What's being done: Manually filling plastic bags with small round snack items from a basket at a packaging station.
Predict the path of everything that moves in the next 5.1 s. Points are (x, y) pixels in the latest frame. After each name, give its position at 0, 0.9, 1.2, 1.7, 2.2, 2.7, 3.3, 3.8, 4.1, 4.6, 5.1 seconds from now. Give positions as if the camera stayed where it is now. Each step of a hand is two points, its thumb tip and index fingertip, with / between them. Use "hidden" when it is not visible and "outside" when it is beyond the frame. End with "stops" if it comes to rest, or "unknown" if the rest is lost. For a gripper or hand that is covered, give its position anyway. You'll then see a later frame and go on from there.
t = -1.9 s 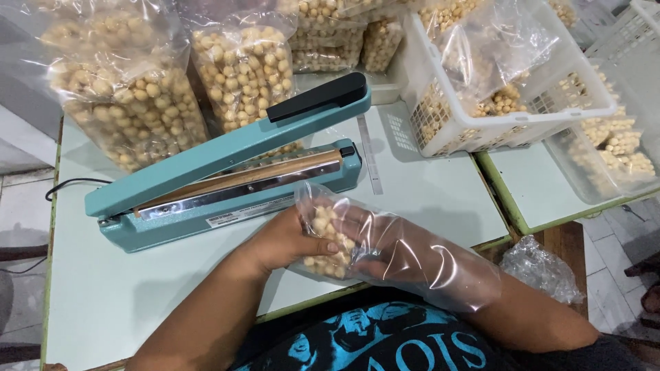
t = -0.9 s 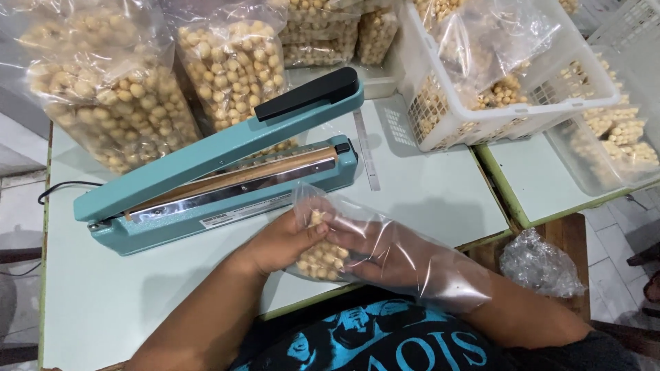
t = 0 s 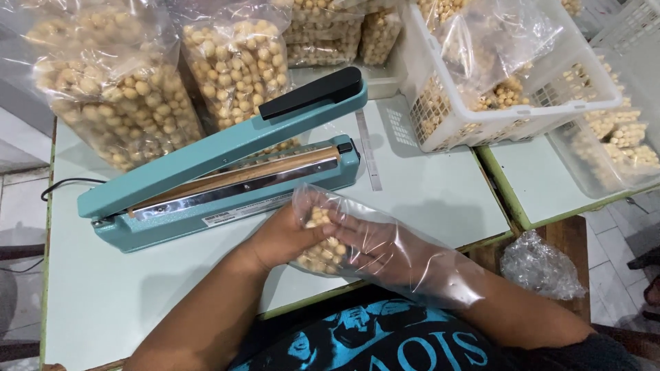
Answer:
long clear plastic bag: (382, 245) (369, 230) (370, 215) (372, 218) (373, 216) (369, 214) (363, 211) (363, 202) (359, 200) (378, 231) (387, 247)
small packet of round snacks: hidden hidden hidden hidden (519, 27) (486, 143) (503, 162) (504, 166) (498, 198) (412, 231) (365, 228)
left hand: (340, 238)/(336, 216) (313, 215)/(314, 196) (306, 207)/(307, 189) (310, 209)/(310, 189) (299, 208)/(300, 186) (299, 207)/(303, 186) (294, 206)/(295, 182) (290, 204)/(286, 178) (288, 206)/(283, 180) (319, 235)/(313, 192) (319, 232)/(313, 199)
right hand: (346, 264)/(332, 229) (393, 264)/(367, 241) (485, 167)/(473, 165) (456, 115)/(443, 95) (503, 57)/(505, 26) (486, 160)/(470, 135) (524, 177)/(492, 151) (502, 190)/(515, 148) (495, 222)/(496, 178) (428, 234)/(409, 215) (377, 233)/(364, 212)

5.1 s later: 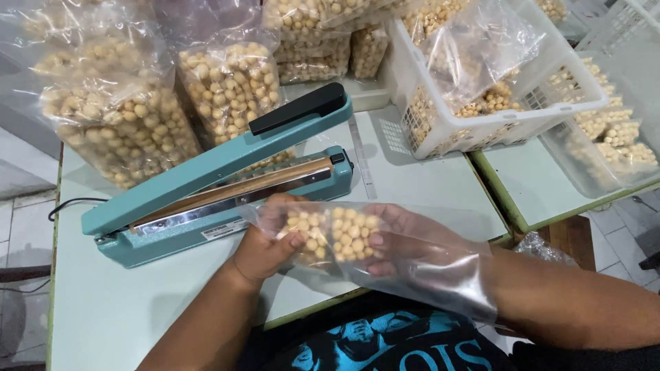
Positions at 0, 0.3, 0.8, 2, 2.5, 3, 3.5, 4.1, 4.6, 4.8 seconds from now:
long clear plastic bag: (376, 253) (380, 258) (379, 248) (376, 249) (377, 250) (382, 262) (384, 260) (381, 259) (373, 257) (363, 242)
small packet of round snacks: (354, 235) (340, 236) (331, 226) (316, 233) (316, 233) (318, 240) (319, 243) (318, 251) (313, 246) (301, 232)
left hand: (309, 240)/(304, 209) (323, 265)/(313, 214) (321, 264)/(293, 190) (309, 210)/(316, 202) (306, 219)/(324, 201) (308, 218)/(332, 211) (310, 218)/(333, 218) (318, 228)/(327, 224) (307, 220)/(315, 219) (293, 208)/(302, 207)
right hand: (363, 239)/(353, 219) (351, 238)/(344, 230) (336, 224)/(343, 220) (354, 258)/(336, 211) (347, 263)/(326, 212) (336, 267)/(324, 219) (337, 279)/(322, 226) (336, 275)/(328, 229) (349, 282)/(332, 233) (380, 274)/(364, 238)

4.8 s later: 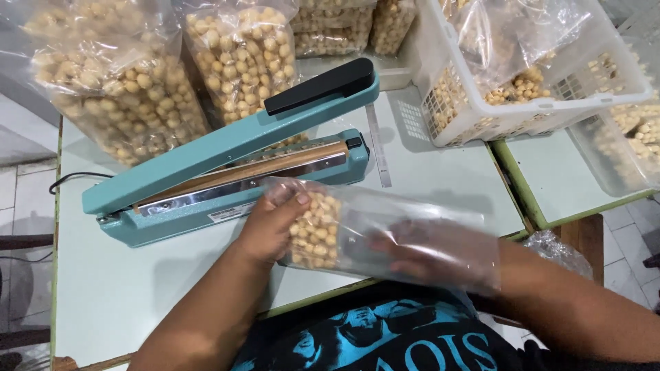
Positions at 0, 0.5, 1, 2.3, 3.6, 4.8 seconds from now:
long clear plastic bag: (382, 235) (379, 225) (381, 224) (377, 215) (366, 208) (394, 235)
small packet of round snacks: hidden hidden hidden (556, 10) (487, 205) (402, 242)
left hand: (309, 195)/(318, 194) (291, 201)/(295, 191) (292, 194)/(297, 185) (284, 194)/(292, 184) (273, 183)/(301, 183) (306, 201)/(318, 192)
right hand: (398, 269)/(382, 231) (494, 70)/(494, 70) (466, 92)/(453, 88) (562, 10)/(547, 11) (489, 220)/(470, 185) (409, 224)/(421, 260)

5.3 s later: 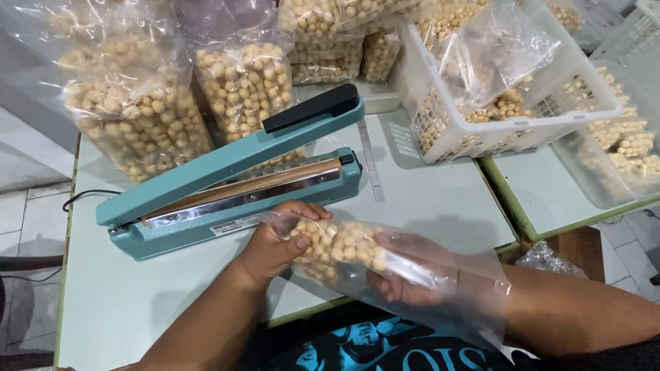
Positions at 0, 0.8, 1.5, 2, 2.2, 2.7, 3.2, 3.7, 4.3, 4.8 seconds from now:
long clear plastic bag: (390, 270) (396, 268) (402, 266) (404, 261) (405, 262) (414, 268) (417, 261) (409, 262) (400, 259) (392, 238)
small packet of round snacks: (358, 245) (352, 246) (349, 255) (344, 247) (345, 247) (345, 255) (338, 251) (337, 241) (337, 235) (327, 242)
left hand: (309, 240)/(314, 221) (327, 281)/(331, 217) (312, 276)/(324, 236) (321, 257)/(324, 225) (320, 271)/(327, 229) (325, 274)/(337, 225) (333, 265)/(335, 224) (327, 270)/(328, 220) (329, 271)/(328, 221) (332, 278)/(330, 222)
right hand: (380, 242)/(350, 249) (355, 233)/(342, 233) (361, 253)/(357, 247) (352, 244)/(342, 236) (357, 246)/(347, 239) (360, 257)/(355, 243) (342, 253)/(360, 252) (369, 277)/(359, 269) (348, 283)/(326, 267) (354, 245)/(356, 240)

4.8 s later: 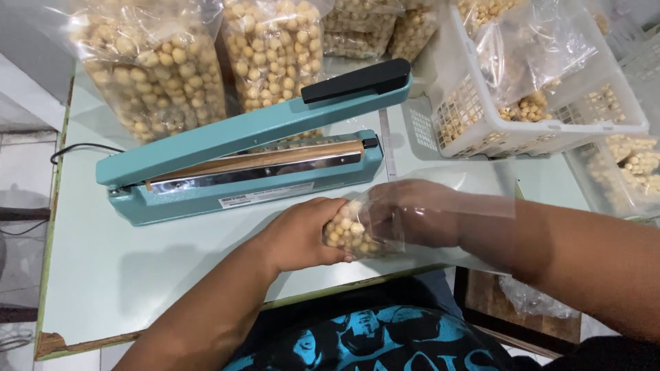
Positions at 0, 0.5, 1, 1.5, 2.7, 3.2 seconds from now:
long clear plastic bag: (418, 229) (414, 225) (422, 248) (411, 254) (404, 258) (415, 219)
small packet of round snacks: (349, 227) (348, 225) (345, 240) (337, 244) hidden hidden
left hand: (352, 264)/(352, 205) (359, 259)/(349, 208) (351, 278)/(353, 234) (339, 275)/(348, 234) (313, 238)/(349, 205) (338, 241)/(351, 205)
right hand: (376, 232)/(378, 227) (368, 230)/(380, 224) (375, 250)/(358, 237) (386, 264)/(360, 258) (363, 262)/(331, 264) (385, 203)/(352, 183)

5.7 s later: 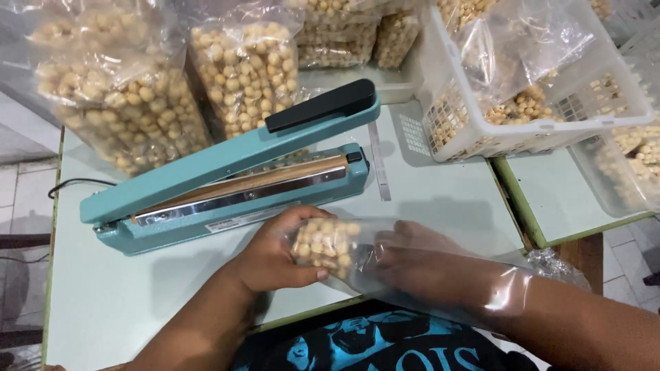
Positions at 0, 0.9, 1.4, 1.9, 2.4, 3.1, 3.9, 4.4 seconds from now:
long clear plastic bag: (404, 263) (391, 282) (390, 270) (379, 275) (438, 268) (462, 260) (403, 230) (407, 211)
left hand: (323, 281)/(327, 226) (325, 322)/(326, 270) (389, 323)/(367, 248) (373, 302)/(336, 255) (436, 309)/(422, 264) (379, 309)/(391, 252) (346, 257)/(358, 206) (328, 244)/(328, 189)
right hand: (371, 279)/(362, 287) (525, 279)/(484, 285) (406, 310)/(379, 252) (444, 316)/(385, 272) (615, 343)/(579, 221) (562, 256)/(571, 266) outside/(591, 269) (474, 132)/(481, 128)

